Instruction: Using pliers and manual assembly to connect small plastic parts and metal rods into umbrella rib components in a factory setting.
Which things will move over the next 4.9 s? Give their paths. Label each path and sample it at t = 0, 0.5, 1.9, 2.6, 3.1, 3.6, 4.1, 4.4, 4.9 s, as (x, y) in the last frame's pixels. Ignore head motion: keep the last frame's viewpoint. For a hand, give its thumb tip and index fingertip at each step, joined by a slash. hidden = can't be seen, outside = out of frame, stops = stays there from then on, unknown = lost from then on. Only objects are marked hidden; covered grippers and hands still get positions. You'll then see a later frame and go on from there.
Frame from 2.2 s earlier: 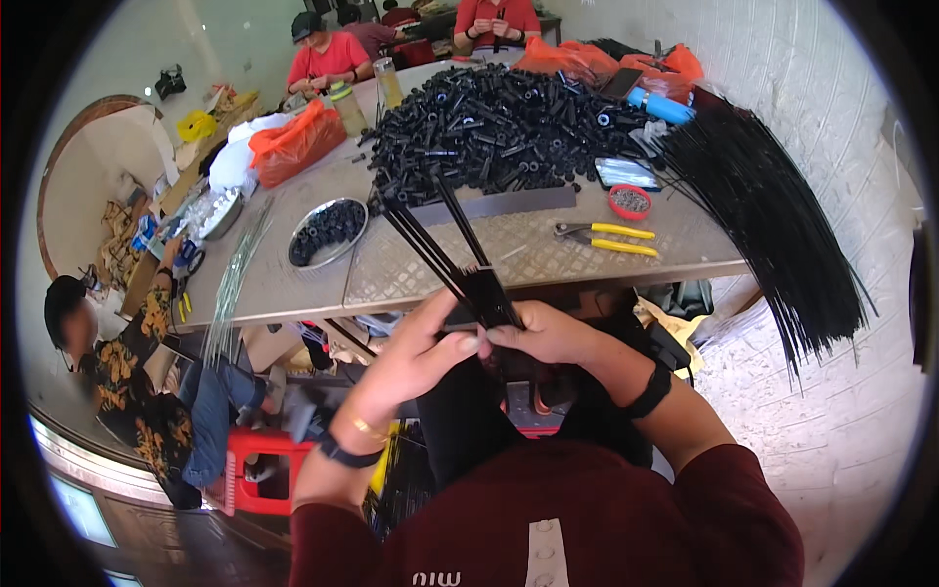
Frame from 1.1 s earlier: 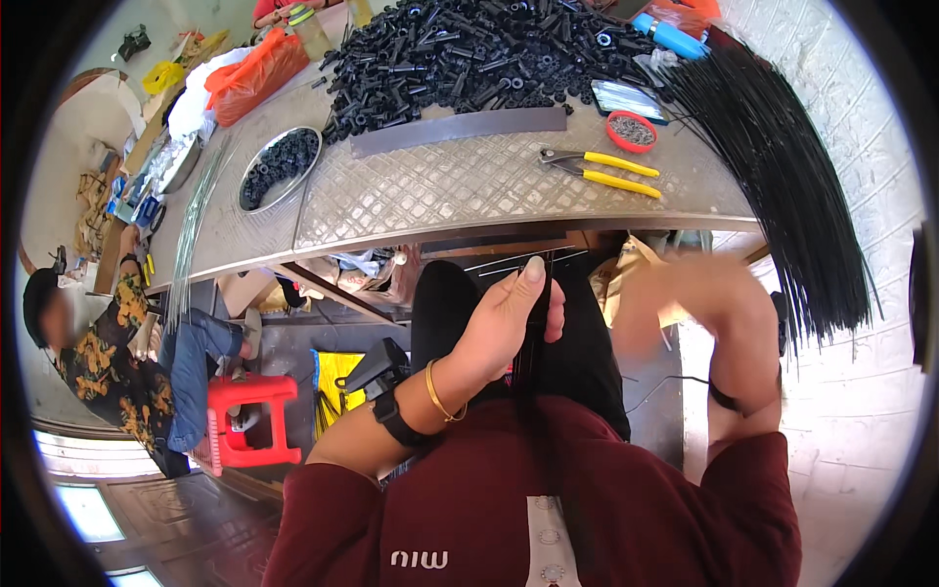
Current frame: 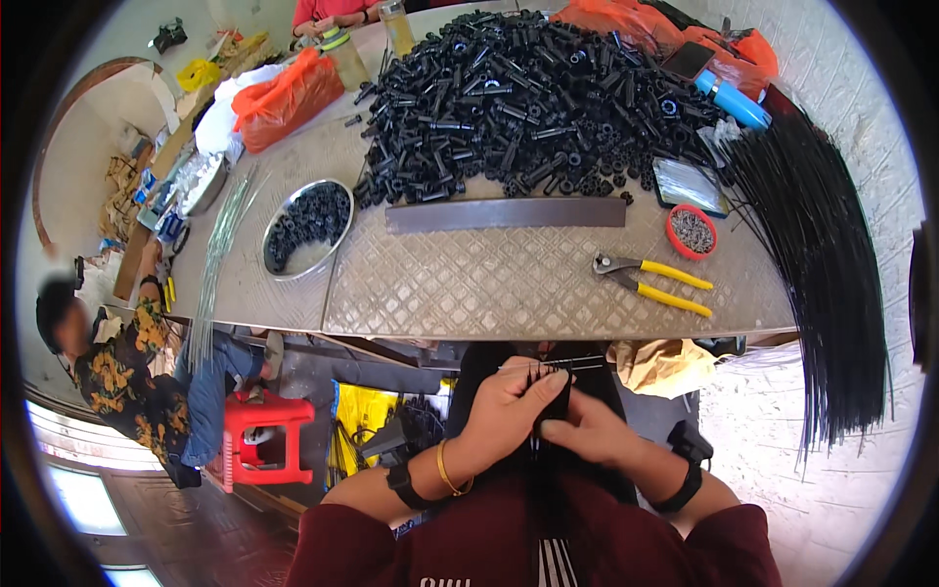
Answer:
bundle of black umbrella ribs: (549, 411) (574, 412) (561, 421) (533, 407) (530, 405) (531, 408) (529, 406) (533, 401) (540, 395)
long black plastic runner: hidden hidden (457, 128) (436, 356) (444, 359) (445, 379) (441, 370) (452, 362) (463, 354)
short black plastic hub: hidden hidden hidden (472, 345) (486, 356) (488, 361) (492, 361) (503, 355) (512, 357)
left hand: (555, 381)/(564, 378) (496, 146)/(486, 126) (480, 114)/(471, 113) (470, 342)/(467, 336) (476, 353)/(479, 346) (502, 391)/(491, 350) (498, 390)/(494, 344) (505, 380)/(499, 340) (510, 381)/(510, 342)
right hand: (544, 417)/(538, 393) (565, 417)/(551, 417) (548, 426)/(535, 426) (520, 411)/(517, 414) (514, 409)/(514, 414) (512, 417)/(516, 425) (512, 416)/(507, 416) (517, 407)/(517, 416) (529, 388)/(515, 379)

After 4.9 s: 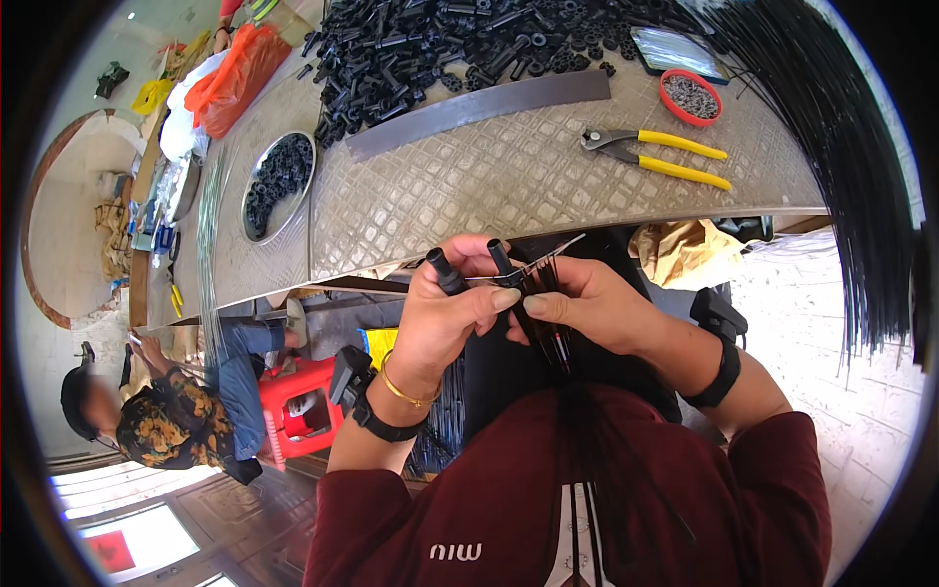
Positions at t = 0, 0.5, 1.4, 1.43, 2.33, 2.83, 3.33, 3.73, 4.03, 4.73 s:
bundle of black umbrella ribs: (544, 304) (540, 298) (528, 297) (528, 298) (525, 299) (529, 318) (538, 330) (528, 324) (544, 355) (517, 300)
long black plastic runner: (446, 271) (451, 273) (461, 203) (464, 207) (459, 217) (447, 236) (468, 256) (484, 271) (534, 279) (478, 197)
short black plastic hub: (503, 264) (507, 263) (482, 255) (485, 260) (487, 262) (474, 273) (498, 291) (509, 302) (543, 318) (498, 241)
left hand: (505, 293)/(498, 247) (513, 292)/(503, 263) (467, 216)/(479, 181) (473, 220)/(483, 185) (476, 257)/(477, 209) (486, 295)/(471, 269) (508, 325)/(498, 273) (512, 328)/(509, 283) (522, 354)/(550, 300) (470, 298)/(465, 259)
right hand: (529, 297)/(514, 289) (532, 298)/(510, 285) (515, 290)/(498, 288) (515, 288)/(500, 287) (516, 287)/(503, 285) (507, 302)/(502, 299) (524, 312)/(524, 320) (523, 321)/(512, 318) (557, 340)/(529, 334) (513, 276)/(491, 243)

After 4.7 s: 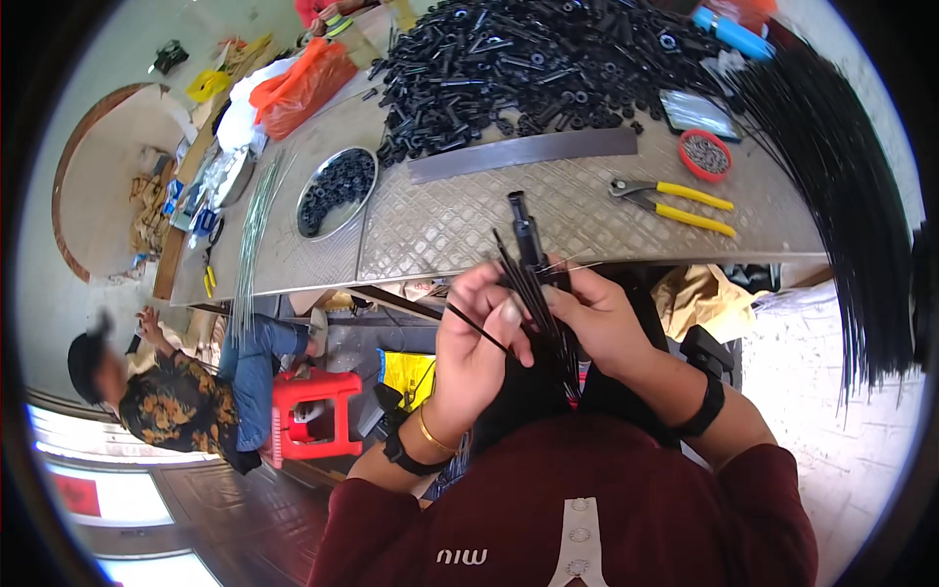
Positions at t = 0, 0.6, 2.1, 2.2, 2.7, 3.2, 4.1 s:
bundle of black umbrella ribs: (546, 316) (520, 337) (524, 350) (522, 346) (517, 349) (526, 344) (474, 325)
long black plastic runner: (524, 226) (482, 256) (470, 275) (468, 265) (471, 260) (467, 263) (443, 267)
short black plastic hub: (536, 264) (500, 289) (496, 304) (493, 297) (492, 291) (492, 296) (469, 295)
left hand: (509, 305)/(509, 274) (513, 307)/(499, 289) (508, 330)/(507, 279) (504, 321)/(499, 274) (510, 309)/(500, 285) (501, 316)/(503, 285) (508, 311)/(494, 295)
right hand: (544, 297)/(528, 268) (530, 320)/(533, 316) (515, 327)/(525, 326) (512, 330)/(523, 331) (514, 331)/(534, 327) (509, 318)/(525, 320) (500, 325)/(510, 323)

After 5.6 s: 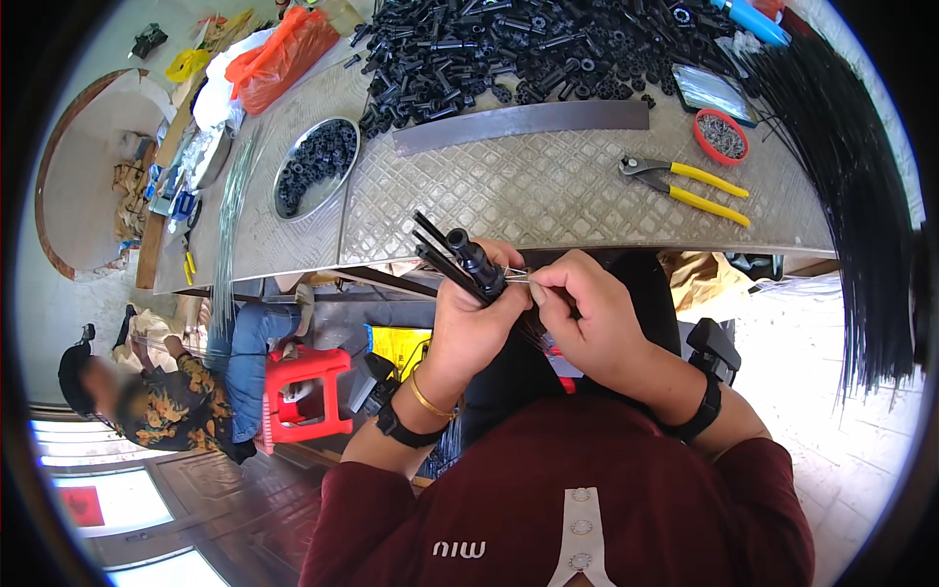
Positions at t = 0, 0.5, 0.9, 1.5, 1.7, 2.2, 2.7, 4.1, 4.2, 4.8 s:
bundle of black umbrella ribs: (491, 293) (504, 296) (466, 288) (507, 309) (511, 317) (509, 308) (503, 313) (501, 319) (487, 306) (498, 301)
long black plastic runner: (468, 252) (494, 266) (454, 259) (508, 282) (514, 302) (525, 291) (516, 302) (517, 304) (501, 283) (517, 281)
short black plastic hub: (489, 280) (509, 289) (480, 287) (519, 307) (523, 323) (531, 313) (525, 321) (524, 324) (509, 307) (521, 307)
yellow-handled pliers: (675, 181) (675, 181) (654, 179) (624, 269) (623, 277) (641, 311) (633, 313) (630, 345) (620, 313) (623, 333)
left hand: (526, 290)/(508, 270) (539, 292)/(522, 286) (527, 294)/(500, 279) (566, 327)/(550, 310) (568, 332)/(560, 324) (563, 317)/(544, 310) (566, 333)/(540, 320) (569, 364)/(569, 308) (561, 347)/(553, 296) (564, 354)/(561, 289)
right hand: (541, 296)/(544, 286) (545, 314)/(553, 298) (671, 208)/(682, 184) (675, 258)/(654, 233) (671, 248)/(651, 233) (673, 347)/(672, 320) (669, 348)/(648, 320) (675, 385)/(631, 355) (668, 362)/(625, 288) (664, 361)/(630, 324)

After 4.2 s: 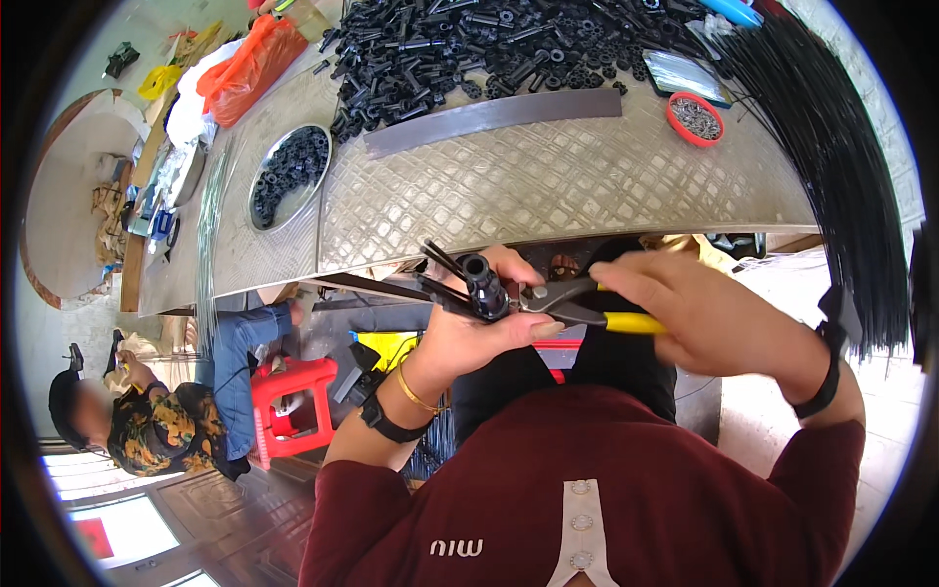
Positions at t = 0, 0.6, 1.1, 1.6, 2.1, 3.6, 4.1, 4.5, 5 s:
bundle of black umbrella ribs: (469, 302) (480, 297) (489, 310) (486, 301) (471, 275) (481, 311) (472, 286) (479, 283) (457, 266)
long black plastic runner: (481, 279) (498, 275) (508, 299) (501, 286) (430, 216) (490, 296) (477, 265) (489, 269) (463, 241)
short black plastic hub: (491, 302) (503, 302) (513, 318) (510, 307) (462, 253) (501, 316) (490, 291) (498, 295) (482, 273)
yellow-handled pliers: (605, 301) (609, 321) (613, 336) (612, 333) (612, 226) (600, 343) (594, 292) stops
left hand: (547, 339)/(535, 288) (551, 345)/(543, 281) (569, 356)/(566, 307) (566, 350)/(565, 302) (416, 278)/(514, 215) (552, 351)/(538, 312) (548, 329)/(527, 286) (551, 333)/(531, 287) (472, 305)/(525, 246)
right hand: (656, 346)/(608, 275) (652, 346)/(615, 311) (649, 343)/(646, 365) (638, 346)/(631, 367) (659, 247)/(647, 214) (647, 369)/(598, 322) (636, 334)/(602, 261) (649, 342)/(608, 250) (652, 320)/(598, 260)

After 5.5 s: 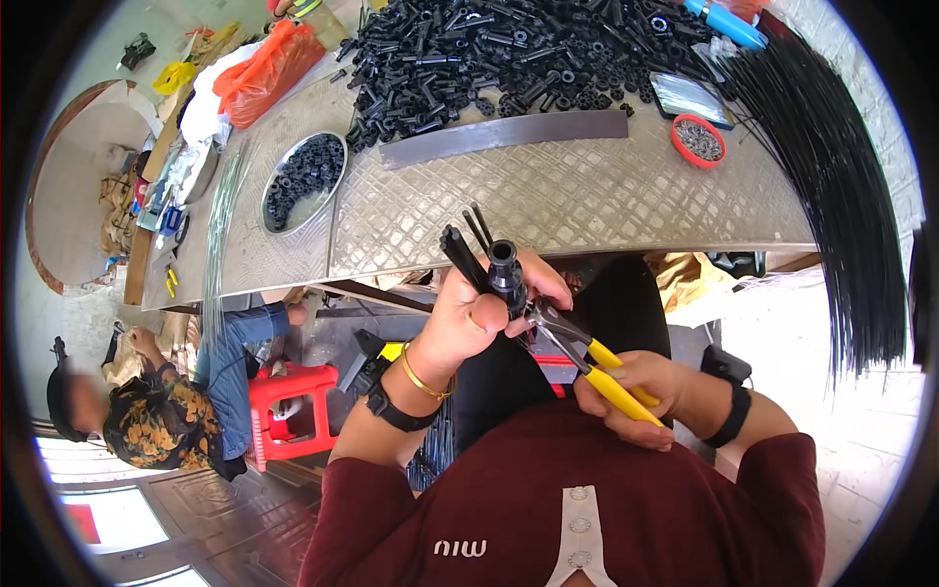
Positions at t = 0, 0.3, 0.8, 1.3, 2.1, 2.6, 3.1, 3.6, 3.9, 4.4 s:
bundle of black umbrella ribs: (489, 285) (494, 290) (492, 284) (494, 277) (485, 260) (485, 248) (517, 254) (490, 225) (487, 224) (541, 254)
long black plastic runner: (505, 267) (509, 269) (505, 262) (507, 255) (489, 226) (487, 212) (510, 219) (475, 192) (480, 192) (529, 201)
short black plastic hub: (511, 296) (515, 298) (513, 292) (513, 285) (500, 258) (499, 245) (523, 251) (490, 218) (492, 218) (539, 232)
yellow-handled pliers: (591, 362) (599, 350) (593, 343) (604, 333) (601, 281) (605, 272) (612, 261) (685, 121) (689, 117) (631, 164)
left hand: (482, 316)/(557, 292) (507, 324)/(561, 297) (488, 318)/(559, 294) (495, 303)/(559, 281) (494, 274)/(541, 255) (491, 252)/(535, 250) (514, 241)/(559, 238) (480, 209)/(523, 203) (479, 214)/(526, 210) (523, 233)/(569, 200)
right hand: (607, 361)/(605, 409) (624, 361)/(625, 391) (609, 357)/(605, 377) (620, 351)/(613, 370) (648, 300)/(643, 287) (657, 288)/(650, 278) (649, 275)/(638, 266) (705, 149)/(706, 138) (708, 147)/(705, 133) (619, 199)/(619, 210)

